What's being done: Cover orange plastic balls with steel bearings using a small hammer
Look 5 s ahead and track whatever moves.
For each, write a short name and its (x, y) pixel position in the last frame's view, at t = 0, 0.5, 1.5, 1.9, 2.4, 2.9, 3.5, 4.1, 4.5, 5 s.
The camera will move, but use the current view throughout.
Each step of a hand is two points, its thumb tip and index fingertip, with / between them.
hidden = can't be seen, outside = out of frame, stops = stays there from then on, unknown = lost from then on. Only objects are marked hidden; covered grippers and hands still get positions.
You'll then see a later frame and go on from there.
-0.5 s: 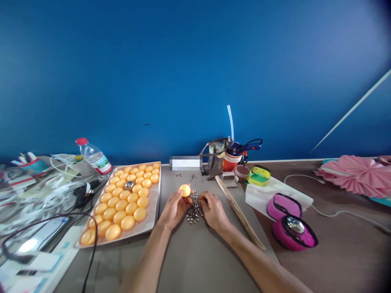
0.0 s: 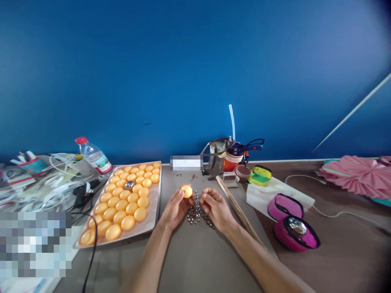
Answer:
orange plastic ball: (186, 191) (189, 192) (193, 195) stops
left hand: (184, 191)/(190, 188) (187, 193)/(191, 188) (191, 197)/(193, 190) (193, 199)/(194, 191) (194, 199)/(194, 192) stops
right hand: (203, 193)/(205, 196) (202, 197)/(203, 199) (202, 198)/(202, 199) (201, 199)/(202, 200) (200, 199)/(201, 201) (198, 198)/(199, 203) (198, 199)/(199, 203) stops

